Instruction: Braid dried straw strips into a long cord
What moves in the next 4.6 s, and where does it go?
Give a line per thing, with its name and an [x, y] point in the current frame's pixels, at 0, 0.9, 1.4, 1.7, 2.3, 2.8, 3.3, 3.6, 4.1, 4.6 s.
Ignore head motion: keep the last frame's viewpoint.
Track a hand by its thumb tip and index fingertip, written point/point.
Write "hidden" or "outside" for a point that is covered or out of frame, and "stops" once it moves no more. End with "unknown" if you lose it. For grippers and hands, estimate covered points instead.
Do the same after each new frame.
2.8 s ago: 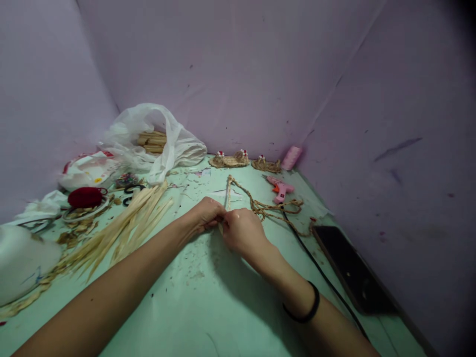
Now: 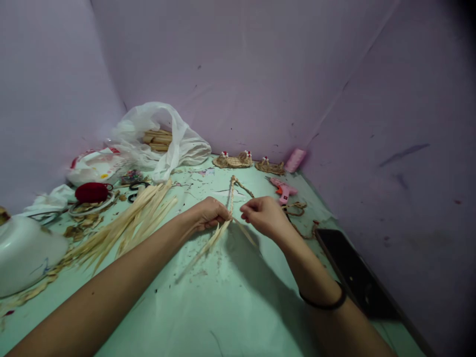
dried straw strip: hidden hidden hidden [150, 218] [258, 248] [263, 246] hidden hidden hidden hidden
right hand: [238, 212]/[239, 220] [171, 200]/[173, 200] unknown

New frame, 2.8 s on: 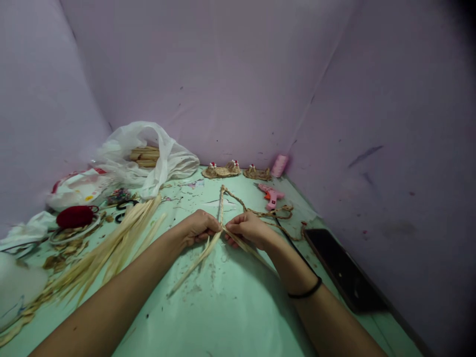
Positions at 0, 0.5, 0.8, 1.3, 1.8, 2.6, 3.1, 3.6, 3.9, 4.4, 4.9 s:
dried straw strip: [254, 254] hidden hidden hidden hidden [211, 296] [205, 300] [188, 311] [186, 304] [184, 304] [184, 300]
left hand: [220, 229]/[215, 231] [220, 232]/[216, 233] [214, 234]/[212, 238] [226, 244]/[224, 245] [217, 233]/[217, 236] [220, 229]/[221, 231] [216, 232]/[212, 235] [228, 231]/[223, 236] [226, 231]/[225, 236] [221, 236]/[221, 239] [221, 234]/[218, 237]
right hand: [228, 229]/[227, 233] [225, 231]/[223, 235] [224, 232]/[226, 234] [225, 232]/[225, 232] [223, 233]/[223, 235] [220, 229]/[223, 229] [221, 230]/[225, 230] [228, 235]/[227, 232] [223, 234]/[224, 231] [226, 234]/[226, 235] [221, 243]/[221, 245]

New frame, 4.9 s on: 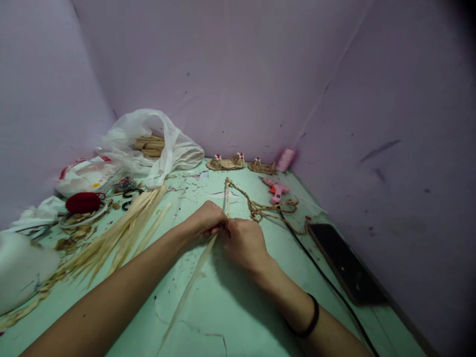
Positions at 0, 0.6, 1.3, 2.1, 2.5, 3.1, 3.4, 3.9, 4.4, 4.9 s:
dried straw strip: [190, 285] [189, 283] [261, 290] [269, 281] [270, 282] [271, 284] [271, 285] [268, 276] hidden hidden
dried straw strip: [150, 231] [150, 231] [150, 231] [150, 231] [150, 231] [150, 231] [147, 234] [143, 238] [190, 249] [193, 251]
left hand: [225, 225]/[222, 227] [226, 226]/[226, 228] [230, 229]/[227, 236] [225, 229]/[222, 232] [225, 227]/[224, 230] [220, 230]/[221, 234] [192, 208]/[192, 209] [166, 209]/[163, 206] [221, 228]/[219, 228] [223, 228]/[221, 231]
right hand: [226, 233]/[225, 235] [231, 226]/[233, 228] [230, 223]/[232, 224] [231, 228]/[231, 233] [225, 230]/[227, 236] [227, 228]/[229, 229] stops

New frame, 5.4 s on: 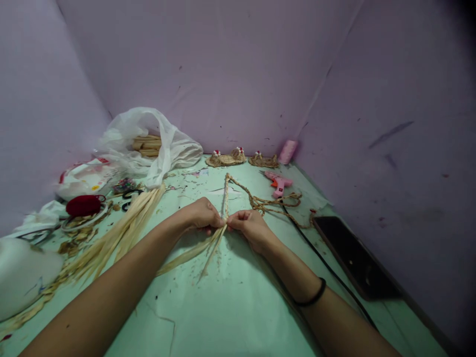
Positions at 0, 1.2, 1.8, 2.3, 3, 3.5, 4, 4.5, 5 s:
dried straw strip: [190, 254] [212, 285] [213, 285] [272, 269] [249, 291] [257, 278] [244, 264] [251, 274] [250, 273]

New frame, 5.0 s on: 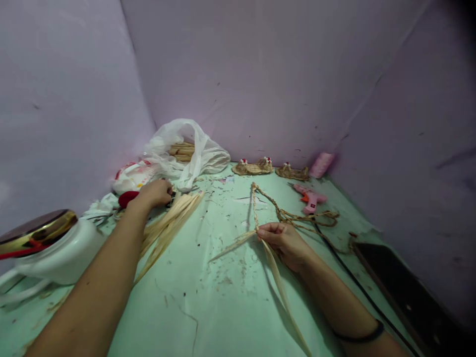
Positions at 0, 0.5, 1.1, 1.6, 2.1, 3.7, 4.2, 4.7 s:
dried straw strip: [281, 290] [280, 288] [291, 293] [293, 298] [292, 296] [299, 275] [300, 278] [300, 284]
black-handled scissors: [171, 195] [177, 182] [228, 206] [234, 195] [235, 190] [247, 224] [176, 185] [158, 200]
left hand: [164, 199]/[168, 198] [168, 189]/[172, 186] [238, 203]/[240, 196] [225, 189]/[238, 200] [226, 199]/[238, 192] [229, 227]/[241, 233] [173, 195]/[170, 195] unknown
right hand: [255, 232]/[258, 235] [255, 232]/[259, 235] [260, 234]/[260, 230] [261, 235]/[261, 231] [260, 234]/[260, 230] [268, 235]/[267, 229] [266, 231]/[265, 231] [265, 232]/[266, 230]

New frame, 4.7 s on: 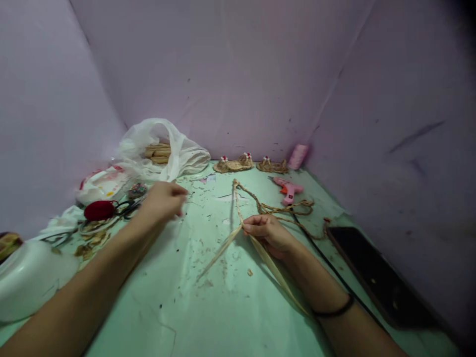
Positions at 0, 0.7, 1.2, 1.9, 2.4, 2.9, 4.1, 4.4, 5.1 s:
dried straw strip: hidden hidden hidden [201, 300] [217, 304] [201, 351] [227, 309] [219, 314] hidden
dried straw strip: [279, 278] [267, 294] [255, 309] [274, 276] [273, 285] [276, 301] [234, 309] [224, 311] [204, 348]
right hand: [243, 230]/[246, 228] [238, 233]/[240, 233] [241, 237]/[241, 242] [245, 221]/[242, 229] [236, 234]/[237, 238] [236, 235]/[236, 234] [232, 249]/[232, 257] [238, 231]/[238, 239] [235, 240]/[236, 238]

